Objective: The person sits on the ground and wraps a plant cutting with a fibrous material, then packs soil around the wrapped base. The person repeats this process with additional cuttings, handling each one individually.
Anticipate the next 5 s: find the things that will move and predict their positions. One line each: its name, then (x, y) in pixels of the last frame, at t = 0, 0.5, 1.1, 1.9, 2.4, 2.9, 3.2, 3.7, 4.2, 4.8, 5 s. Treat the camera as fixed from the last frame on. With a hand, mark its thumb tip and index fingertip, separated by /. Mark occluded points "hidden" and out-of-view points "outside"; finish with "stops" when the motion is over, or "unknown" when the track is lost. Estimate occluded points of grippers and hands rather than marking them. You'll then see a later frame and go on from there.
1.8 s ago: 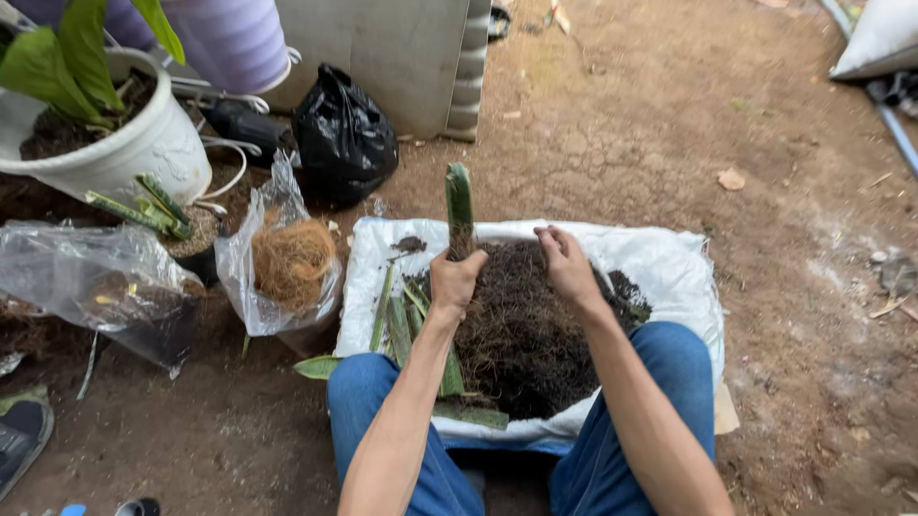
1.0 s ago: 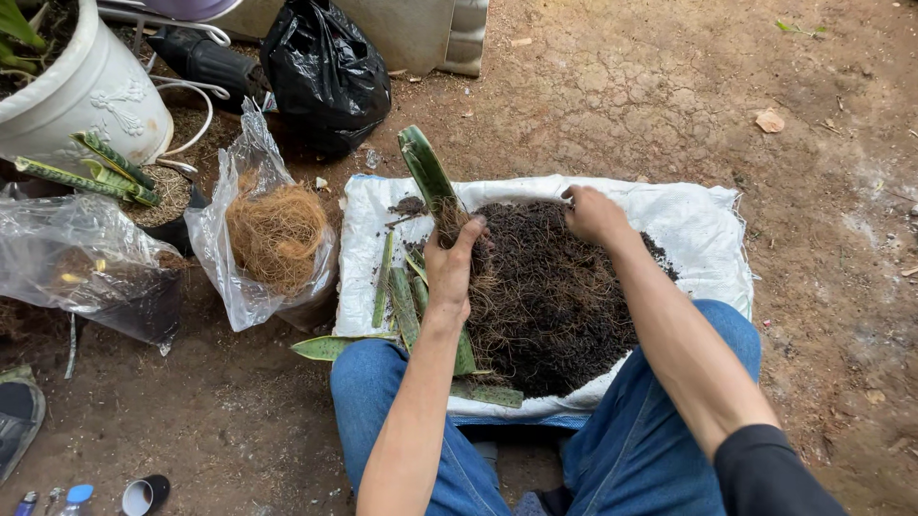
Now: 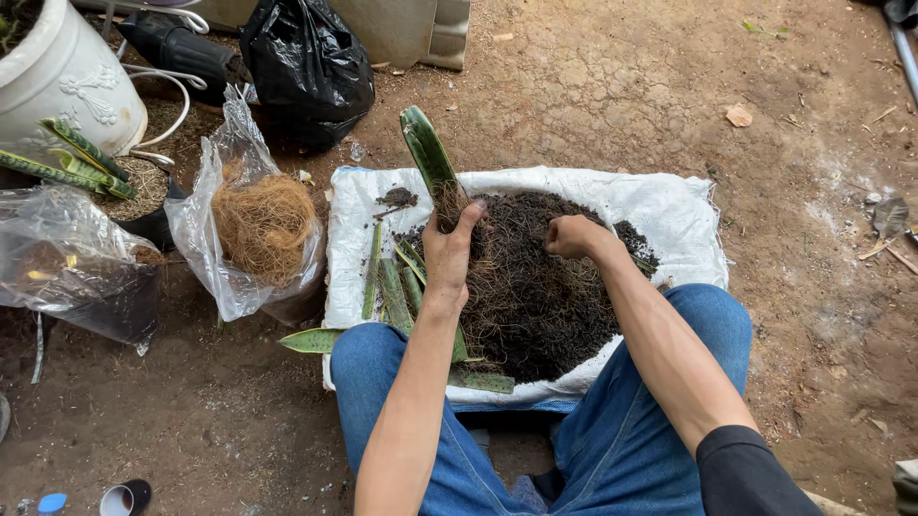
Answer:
snake plant cutting with fiber-wrapped base: (443, 182) (446, 178) (454, 181) (471, 172) (470, 195) (491, 193) (472, 199) (470, 190) (475, 203) (466, 209) (454, 212)
left hand: (482, 206)/(474, 201) (487, 206)/(480, 200) (493, 204)/(491, 206) (503, 201)/(484, 191) (482, 219)/(471, 218) (497, 215)/(492, 214) (494, 212)/(482, 213) (491, 210)/(455, 212) (508, 218)/(458, 219) (491, 218)/(455, 222) (479, 218)/(456, 213)
right hand: (547, 248)/(545, 244) (550, 273)/(568, 271) (539, 242)/(541, 238) (556, 205)/(554, 195) (536, 207)/(533, 202) (514, 224)/(512, 212) (507, 225)/(501, 214) (529, 219)/(522, 210) (525, 214)/(524, 205) (545, 216)/(529, 203) (557, 225)/(547, 214)

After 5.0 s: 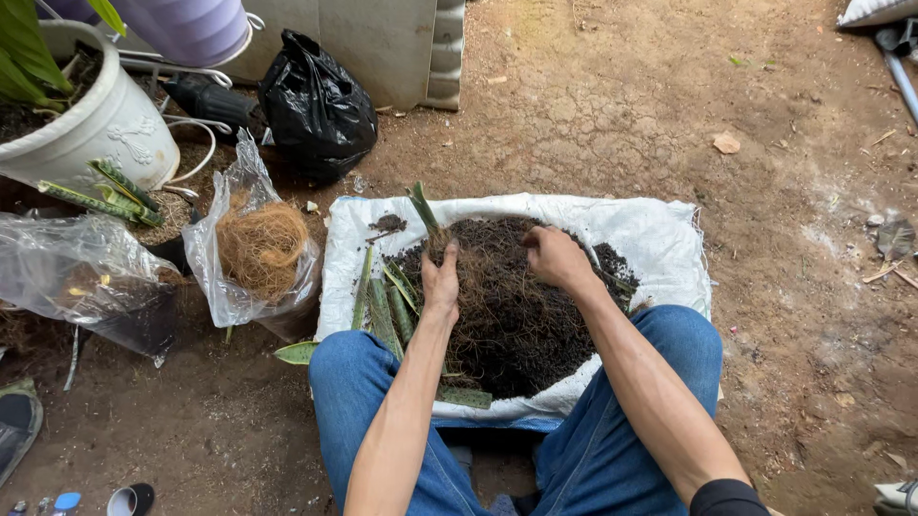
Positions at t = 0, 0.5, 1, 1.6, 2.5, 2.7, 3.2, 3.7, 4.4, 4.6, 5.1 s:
snake plant cutting with fiber-wrapped base: (436, 235) (442, 232) (458, 236) (467, 233) (488, 219) (517, 217) (547, 206) (585, 201) (537, 223) (530, 230) (534, 215)
left hand: (457, 240)/(440, 237) (463, 243)/(437, 245) (473, 246)/(465, 247) (488, 253)/(478, 244) (467, 245)/(491, 235) (490, 248)/(491, 223) (512, 238)/(476, 207) (503, 238)/(509, 209) (466, 230)/(507, 222) (445, 246)/(457, 227) (444, 242)/(463, 217)
right hand: (530, 247)/(523, 237) (517, 292)/(512, 289) (498, 259)/(501, 247) (490, 262)/(493, 253) (508, 215)/(504, 217) (493, 219)/(494, 220) (517, 208)/(514, 228) (554, 190)/(551, 204) (503, 236)/(503, 204) (498, 237)/(494, 232) (509, 212)/(507, 220)

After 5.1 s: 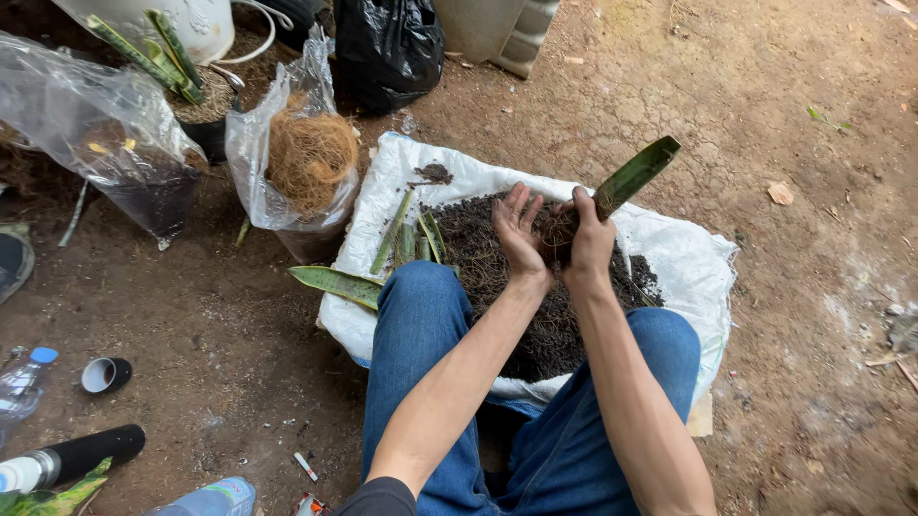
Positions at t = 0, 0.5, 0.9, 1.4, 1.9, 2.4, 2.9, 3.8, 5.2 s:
snake plant cutting with fiber-wrapped base: (598, 205) (573, 213) (578, 205) (566, 215) (570, 207) (570, 208) (588, 205) (581, 202) (563, 211)
left hand: (496, 205)/(519, 186) (476, 206)/(507, 191) (482, 204)/(509, 190) (468, 198)/(504, 181) (476, 201)/(512, 184) (483, 210)/(519, 205) (493, 204)/(527, 193) (505, 203)/(526, 187) (460, 195)/(494, 180)
right hand: (574, 194)/(567, 202) (544, 218)/(543, 213) (551, 204)/(548, 210) (536, 222)/(531, 208) (545, 206)/(535, 210) (543, 211)/(538, 203) (573, 190)/(563, 201) (561, 196)/(555, 206) (536, 214)/(540, 211)

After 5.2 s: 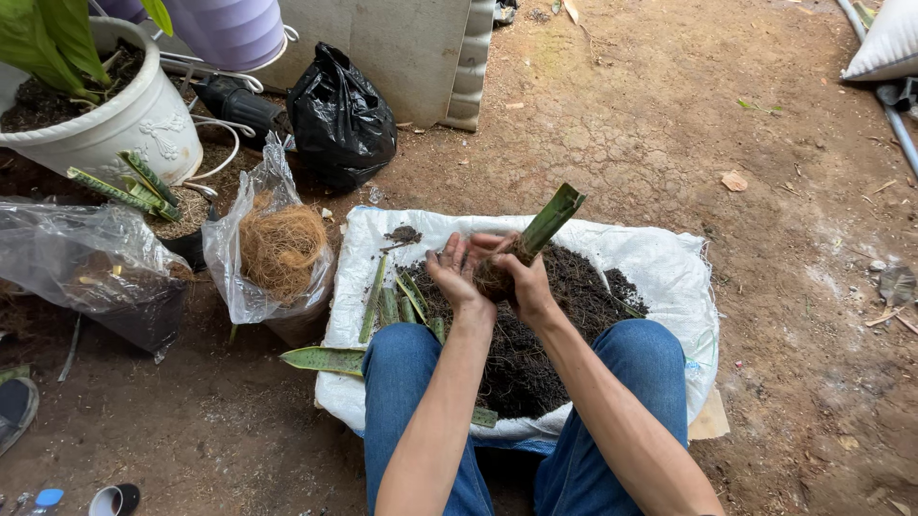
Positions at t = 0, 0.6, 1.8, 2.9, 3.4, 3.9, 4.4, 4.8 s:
snake plant cutting with fiber-wrapped base: (524, 248) (533, 239) (515, 234) (542, 242) (543, 235) (513, 257) (520, 240) (487, 269)
left hand: (426, 253)/(457, 233) (440, 258)/(468, 237) (435, 253)/(466, 233) (454, 252)/(493, 246) (448, 259)/(476, 234) (432, 267)/(457, 244) (446, 256)/(466, 236) (408, 260)/(427, 241)
right hand: (497, 257)/(500, 253) (510, 244)/(505, 248) (505, 243)/(499, 247) (515, 242)/(513, 246) (525, 232)/(517, 239) (483, 269)/(479, 268) (497, 242)/(498, 255) (461, 282)/(464, 280)

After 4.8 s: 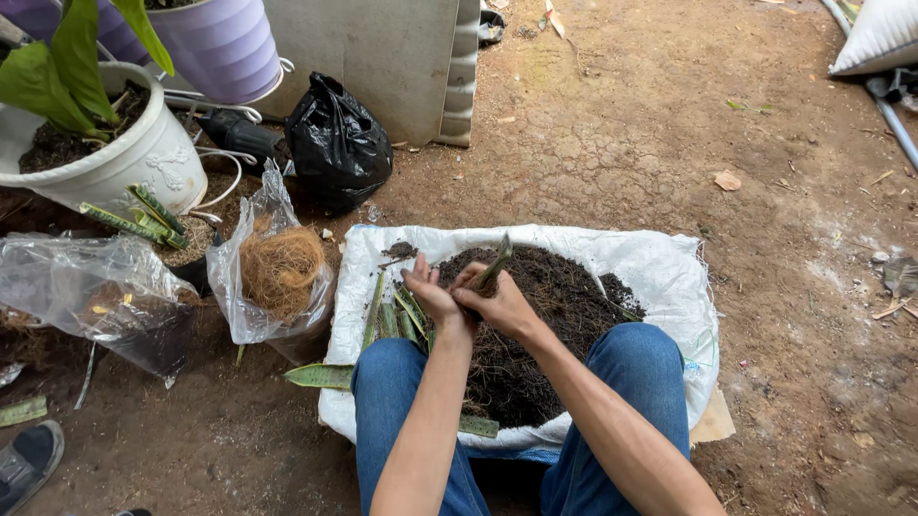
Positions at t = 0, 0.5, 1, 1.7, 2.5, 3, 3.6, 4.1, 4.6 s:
snake plant cutting with fiber-wrapped base: (482, 281) (483, 280) (491, 269) (494, 272) (548, 250) (469, 268) (433, 268) (429, 277) (441, 282)
left hand: (405, 276)/(424, 257) (399, 271)/(415, 251) (421, 272)/(436, 247) (433, 272)/(451, 250) (454, 267)/(470, 253) (489, 284)/(472, 278) (464, 285)/(459, 283) (452, 280)/(451, 282) (435, 280)/(445, 271)
right hand: (456, 295)/(459, 293) (454, 296)/(451, 288) (460, 280)/(462, 288) (469, 285)/(478, 291) (525, 256)/(525, 260) (514, 261)/(484, 274) (519, 335)/(522, 300) (523, 324)/(530, 314) (528, 293)/(536, 288)

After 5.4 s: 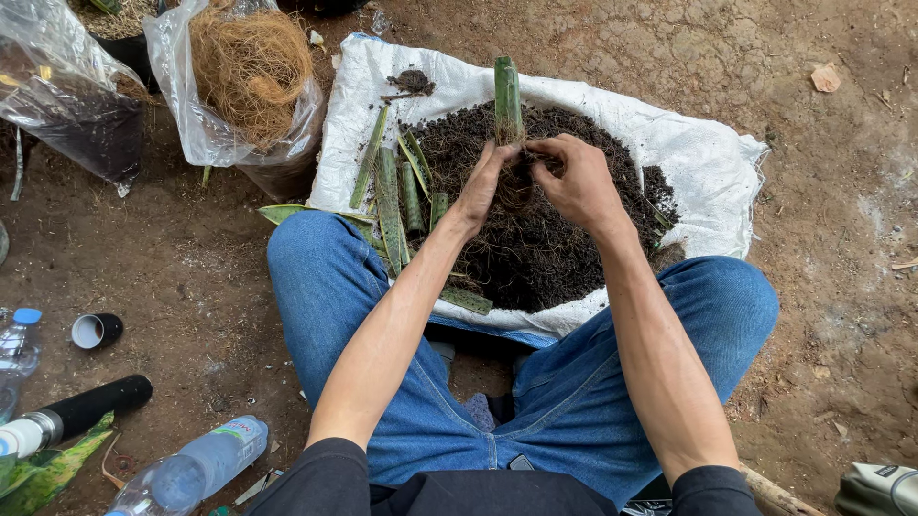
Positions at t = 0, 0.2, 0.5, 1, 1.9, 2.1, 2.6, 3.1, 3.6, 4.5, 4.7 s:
snake plant cutting with fiber-wrapped base: (509, 135) (509, 134) (508, 133) (508, 126) (577, 119) (576, 103) (594, 101) (585, 100) (553, 91) (571, 93) (560, 96)
left hand: (512, 147)/(517, 134) (516, 150)/(519, 138) (514, 142)/(505, 126) (521, 145)/(501, 119) (555, 158)/(566, 139) (563, 160)/(511, 97) (566, 150)/(533, 83) (534, 133)/(526, 95) (511, 126)/(512, 94) (544, 145)/(540, 130) (525, 141)/(532, 149)
right hand: (533, 166)/(528, 145) (533, 169)/(531, 148) (534, 168)/(529, 148) (557, 159)/(543, 138) (548, 119)/(532, 114) (550, 110)/(534, 121) (563, 105)/(560, 124) (554, 98)/(547, 120) (556, 84)/(531, 118) (587, 90)/(544, 111) (561, 93)/(530, 110)

